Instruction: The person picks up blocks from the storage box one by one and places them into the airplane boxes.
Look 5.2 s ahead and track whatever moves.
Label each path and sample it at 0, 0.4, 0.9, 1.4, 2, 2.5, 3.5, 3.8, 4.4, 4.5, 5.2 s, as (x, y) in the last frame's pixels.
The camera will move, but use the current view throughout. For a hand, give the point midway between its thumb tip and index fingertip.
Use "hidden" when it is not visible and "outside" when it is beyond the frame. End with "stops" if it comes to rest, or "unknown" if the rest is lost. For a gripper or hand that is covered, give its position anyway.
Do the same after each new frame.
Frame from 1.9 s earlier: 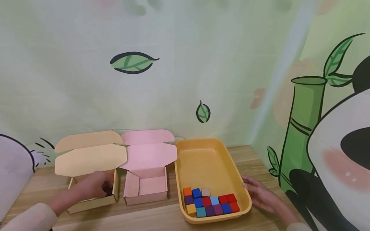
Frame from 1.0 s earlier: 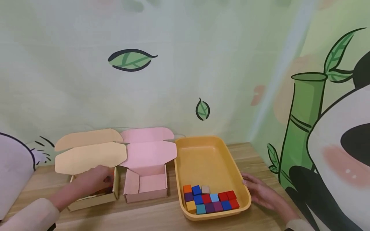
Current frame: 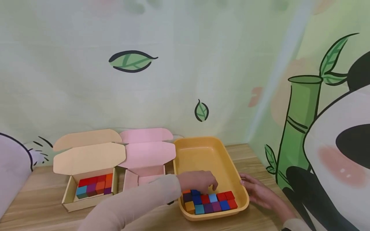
beige wooden block: hidden hidden hidden hidden hidden (168, 151) (103, 172) (95, 184) (97, 187) (97, 187) (98, 190)
left hand: (206, 186) (204, 187) (203, 187) (205, 186) (203, 170) (173, 153) (114, 174) (104, 184) (103, 187) (103, 188) (108, 186)

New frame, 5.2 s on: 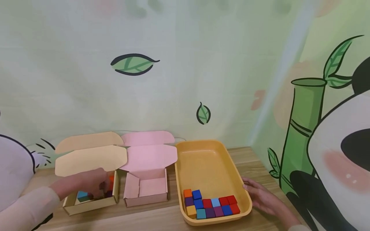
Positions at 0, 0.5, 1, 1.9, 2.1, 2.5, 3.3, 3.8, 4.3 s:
blue block: (197, 194) (197, 194) (197, 194) (197, 194) (197, 194) (197, 195) (195, 192) (195, 192) (199, 186)

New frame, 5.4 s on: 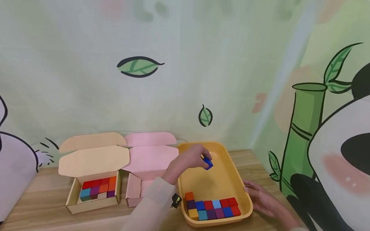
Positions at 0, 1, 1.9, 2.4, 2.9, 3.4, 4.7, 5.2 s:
blue block: (208, 163) (120, 166) (98, 186) (88, 195) (92, 196) stops
left hand: (205, 161) (128, 165) unknown

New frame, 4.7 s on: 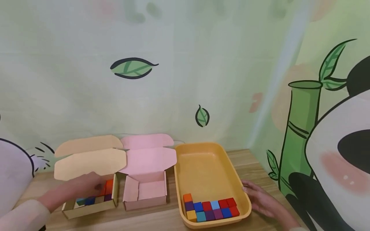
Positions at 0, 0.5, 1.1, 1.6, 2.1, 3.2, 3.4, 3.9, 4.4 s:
orange block: (187, 198) (187, 198) (186, 198) hidden hidden (207, 181) (209, 170) (197, 163) (158, 166)
left hand: (109, 187) (169, 183) (188, 193) unknown

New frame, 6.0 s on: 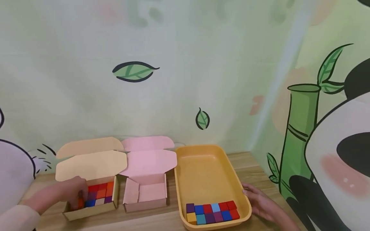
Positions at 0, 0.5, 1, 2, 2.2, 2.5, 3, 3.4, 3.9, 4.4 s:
red block: (231, 205) (231, 205) (231, 205) (231, 205) (231, 205) (229, 205) (225, 200) (223, 197) (231, 179) (219, 174)
left hand: (88, 195) (91, 196) (102, 189) (223, 192) (227, 195) (224, 197) (221, 194) (220, 191) (227, 177) (216, 172)

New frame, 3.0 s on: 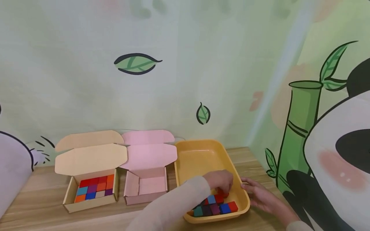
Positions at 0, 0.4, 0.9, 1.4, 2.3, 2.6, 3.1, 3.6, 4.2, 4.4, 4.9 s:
red block: (223, 193) (222, 190) (230, 173) (219, 168) (152, 173) (143, 178) (133, 181) (129, 184) (130, 185) (129, 182) (129, 182)
left hand: (220, 188) (219, 185) (227, 171) (216, 166) (154, 171) (146, 174) (139, 176) (133, 178) (135, 179) (136, 179) (154, 170)

